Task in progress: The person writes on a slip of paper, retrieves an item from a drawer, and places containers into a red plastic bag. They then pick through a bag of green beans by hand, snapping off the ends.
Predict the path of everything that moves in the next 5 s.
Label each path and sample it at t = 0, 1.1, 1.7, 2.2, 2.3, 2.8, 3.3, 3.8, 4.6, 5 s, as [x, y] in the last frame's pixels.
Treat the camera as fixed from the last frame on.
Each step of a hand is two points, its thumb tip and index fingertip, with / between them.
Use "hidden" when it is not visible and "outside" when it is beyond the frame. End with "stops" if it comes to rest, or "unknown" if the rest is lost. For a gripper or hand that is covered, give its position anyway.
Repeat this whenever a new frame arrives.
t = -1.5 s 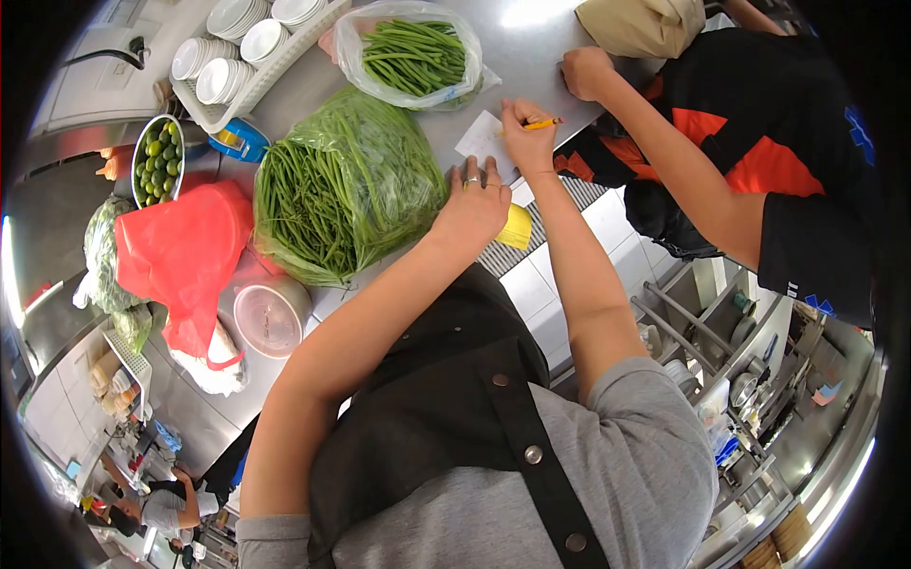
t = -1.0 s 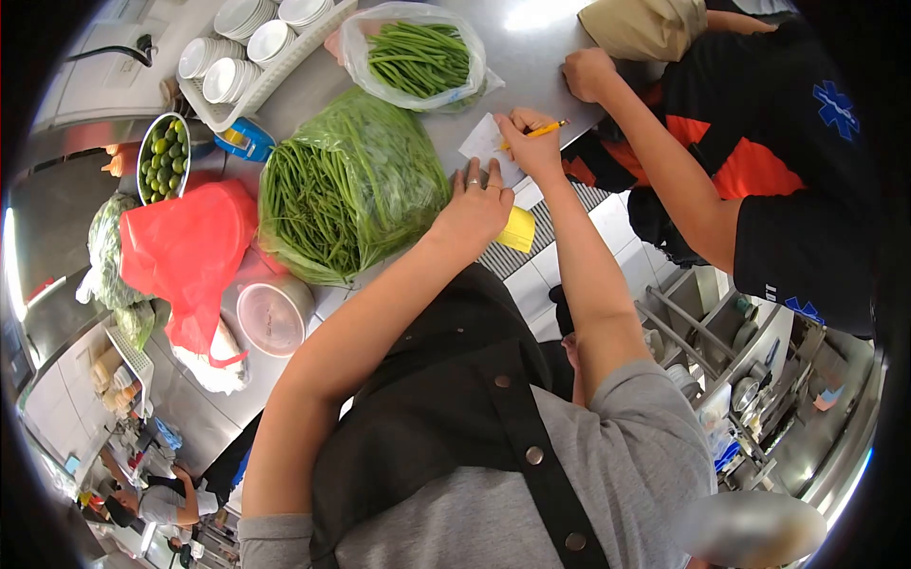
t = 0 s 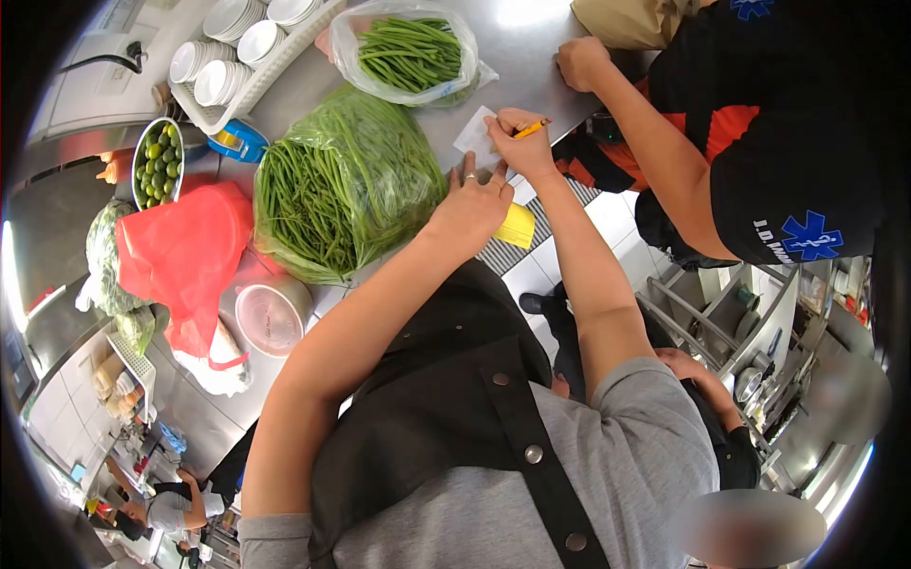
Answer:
yellow pencil: [528, 131] [533, 133] [543, 130] [559, 121] [561, 123] [579, 166] [531, 160] [600, 142] [60, 416] [144, 392]
white paper slip: [478, 137] [480, 137] [484, 138] [487, 138] [488, 139] [489, 139] [478, 148] [464, 137] [93, 440] [161, 427]
yellow paper slip: [515, 226] [516, 227] [516, 226] [515, 226] [515, 226] [519, 231] [511, 239] [385, 237] [148, 413] [163, 444]
left hand: [480, 207]/[496, 184] [479, 210]/[496, 184] [479, 208]/[496, 184] [477, 208]/[495, 185] [477, 208]/[495, 184] [494, 209]/[497, 187] [487, 216]/[489, 196] [415, 275]/[409, 245] [153, 425]/[138, 371] [179, 459]/[158, 389]
right hand: [487, 120]/[513, 134] [497, 115]/[516, 132] [508, 107]/[526, 128] [521, 102]/[541, 126] [525, 100]/[545, 125] [546, 131]/[550, 148] [511, 132]/[519, 129] [487, 154]/[480, 134] [71, 429]/[68, 420] [153, 415]/[148, 397]

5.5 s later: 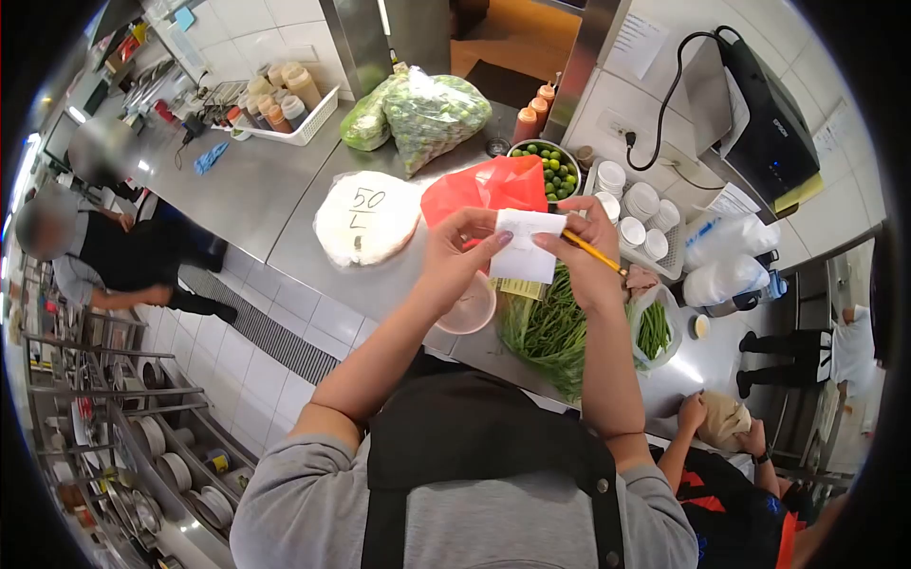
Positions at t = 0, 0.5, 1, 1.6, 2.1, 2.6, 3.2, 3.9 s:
yellow pencil: [591, 250] [556, 264] [561, 262] [592, 267] [601, 271] [627, 263] [706, 277] [714, 268]
white paper slip: [525, 246] [499, 251] [496, 270] [521, 260] [531, 260] [552, 241] [549, 248] [378, 182]
yellow paper slip: [521, 289] [496, 294] [494, 313] [511, 306] [523, 305] [546, 281] [536, 287] [396, 223]
left hand: [507, 242]/[506, 223] [487, 232]/[485, 208] [485, 257]/[481, 228] [513, 239]/[511, 210] [518, 236]/[511, 207] [537, 245]/[528, 213] [542, 252]/[540, 226] [375, 199]/[360, 181]
right hand: [535, 237]/[559, 207] [513, 235]/[514, 210] [514, 246]/[514, 226] [545, 237]/[543, 222] [558, 236]/[557, 224] [602, 225]/[600, 212] [721, 255]/[700, 233] [711, 269]/[714, 260]

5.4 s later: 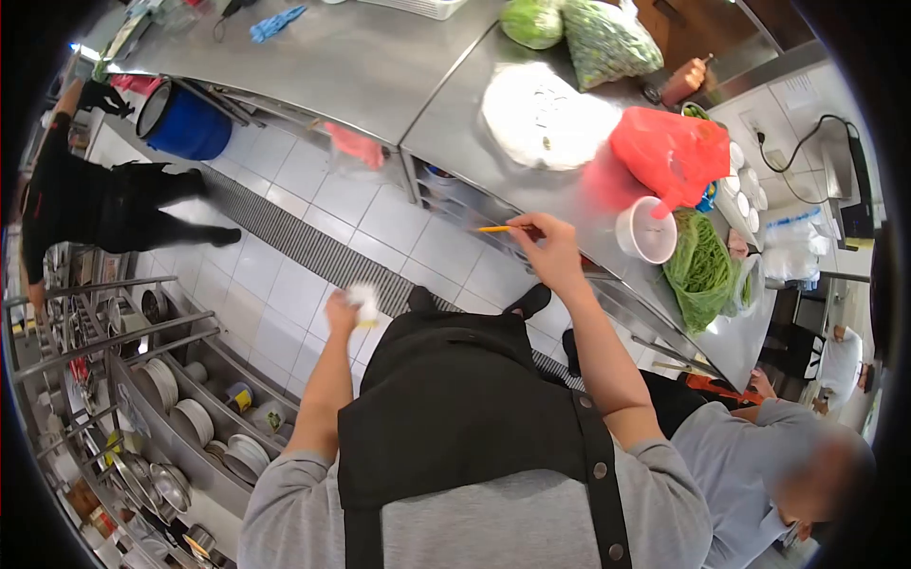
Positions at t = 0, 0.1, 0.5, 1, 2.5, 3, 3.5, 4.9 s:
yellow pencil: [501, 229] [449, 222] [451, 173] hidden hidden hidden hidden hidden
white paper slip: [363, 300] [307, 350] [319, 396] [311, 365] [568, 288] [632, 294] [634, 346] [683, 358]
yellow paper slip: [367, 323] [319, 355] [335, 407] [327, 372] [555, 306] [619, 299] [622, 336] [696, 356]
left hand: [360, 313]/[348, 297] [311, 361]/[305, 350] [318, 400]/[308, 402] [314, 369]/[309, 372] [565, 286]/[561, 272] [622, 283]/[623, 282] [638, 319]/[635, 317] [693, 354]/[697, 348]
right hand: [515, 230]/[514, 222] [475, 223]/[471, 217] [461, 179]/[459, 175] [485, 217]/[480, 214] [572, 290]/[571, 288] [641, 296]/[641, 299] [633, 361]/[630, 361] [606, 284]/[593, 274]

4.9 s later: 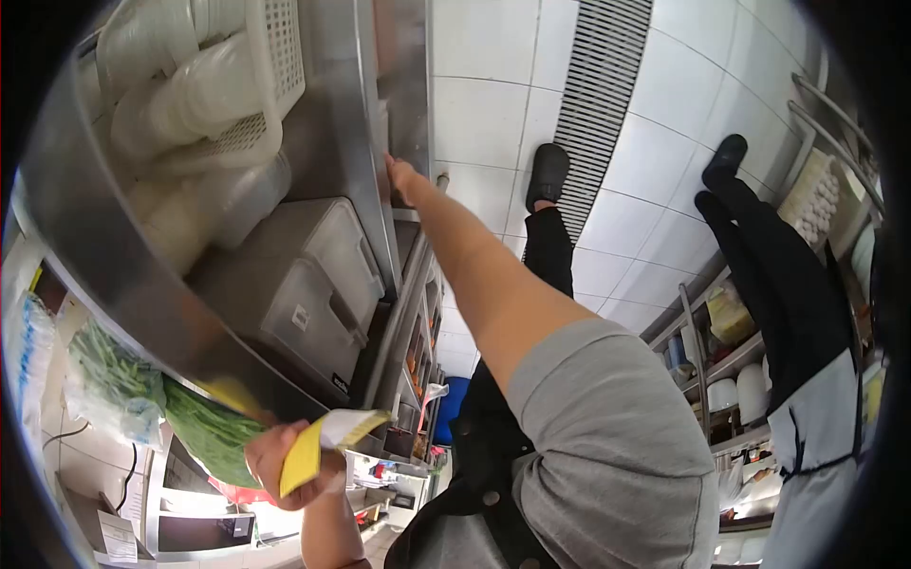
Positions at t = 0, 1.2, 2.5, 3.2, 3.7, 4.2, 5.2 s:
white paper slip: [346, 425] [333, 445] [427, 189] [438, 234] [461, 253] [474, 262] [420, 160]
yellow paper slip: [305, 457] [373, 458] [448, 202] hidden hidden hidden [391, 159]
translucent plastic drawer: [384, 154] [440, 198] stops
purple folder: hidden [408, 388] [413, 158] [418, 184] [393, 179] [423, 174] [398, 194]
red pouch: hidden [422, 267] [422, 267] [412, 254] [460, 243] [452, 216] [405, 222]
blue record book: hidden hidden [424, 138] [424, 138] [456, 154] [449, 153] [449, 189]
left hand: [305, 436]/[282, 429] [304, 450]/[292, 450] [290, 438]/[269, 427] [400, 411]/[398, 405] [438, 143]/[424, 133] [431, 130]/[421, 118] [449, 203]/[444, 183]
right hand: [377, 155]/[381, 168] [454, 395]/[426, 356] [434, 179]/[434, 164] [454, 234]/[453, 224] [479, 255]/[475, 242] [489, 268]/[485, 255] [454, 167]/[451, 163]

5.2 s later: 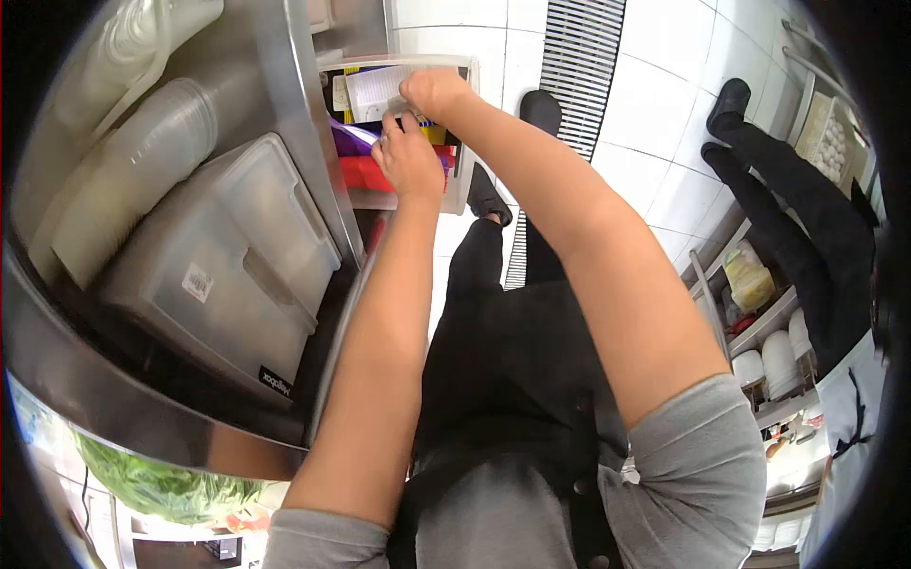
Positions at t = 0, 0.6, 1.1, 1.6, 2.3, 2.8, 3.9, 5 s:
translucent plastic drawer: [401, 135] [401, 135] [401, 135] [401, 135] [375, 134] hidden hidden hidden
purple folder: [353, 138] [360, 140] [364, 137] [370, 104] [372, 108] hidden hidden hidden
red pouch: [364, 172] [368, 172] [372, 174] [388, 148] [388, 148] hidden hidden hidden
blue record book: [413, 121] [398, 99] [386, 81] [386, 81] [386, 81] hidden hidden hidden
round translucent plastic container: hidden hidden hidden hidden hidden [277, 489] [277, 489] [233, 517]
left hand: [414, 138]/[407, 114] [424, 141]/[405, 112] [429, 162]/[411, 128] [462, 208]/[427, 174] [515, 355]/[485, 323] [512, 425]/[499, 410] [319, 523]/[324, 511] [248, 532]/[238, 526]
right hand: [418, 96]/[414, 94] [414, 104]/[408, 87] [534, 165]/[527, 150] [419, 93]/[432, 65] [392, 152]/[396, 123] [628, 191]/[625, 164] [248, 516]/[244, 509] [210, 521]/[211, 514]

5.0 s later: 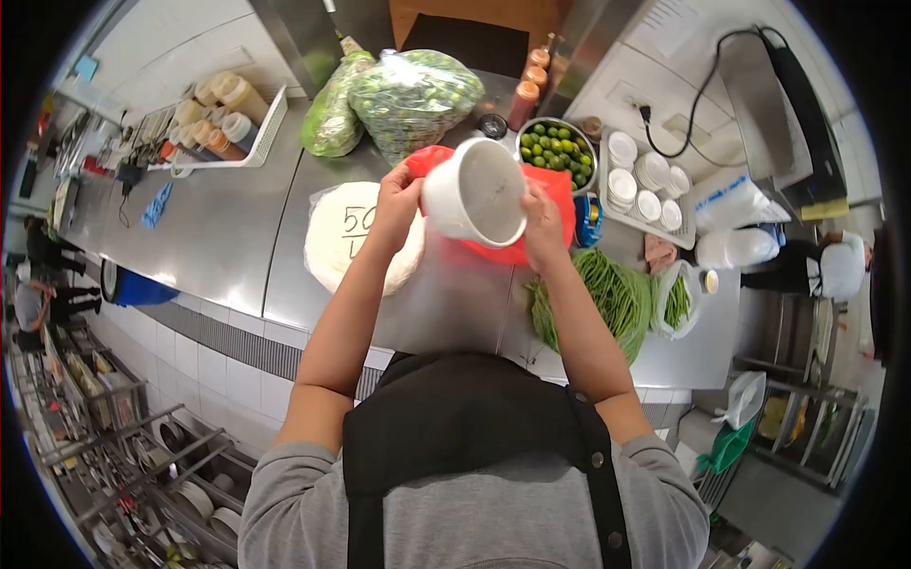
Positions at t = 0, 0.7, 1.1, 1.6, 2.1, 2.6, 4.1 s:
round translucent plastic container: [477, 192] [468, 187] [469, 193] [458, 223] [475, 259] hidden [462, 237]
red plastic bag: [520, 216] [493, 205] [492, 209] [486, 239] [494, 268] stops
round translucent plastic container: hidden hidden [530, 212] [521, 251] hidden hidden [512, 272]
left hand: [435, 174]/[443, 155] [452, 178]/[448, 152] [446, 200]/[444, 163] [432, 202]/[434, 176] [483, 238]/[481, 223] [423, 225]/[411, 185] [553, 347]/[562, 305]
right hand: [527, 195]/[517, 191] [501, 188]/[507, 185] [549, 237]/[575, 220] [582, 283]/[570, 277] [530, 282]/[525, 271] [682, 213]/[713, 204] [494, 262]/[482, 248]

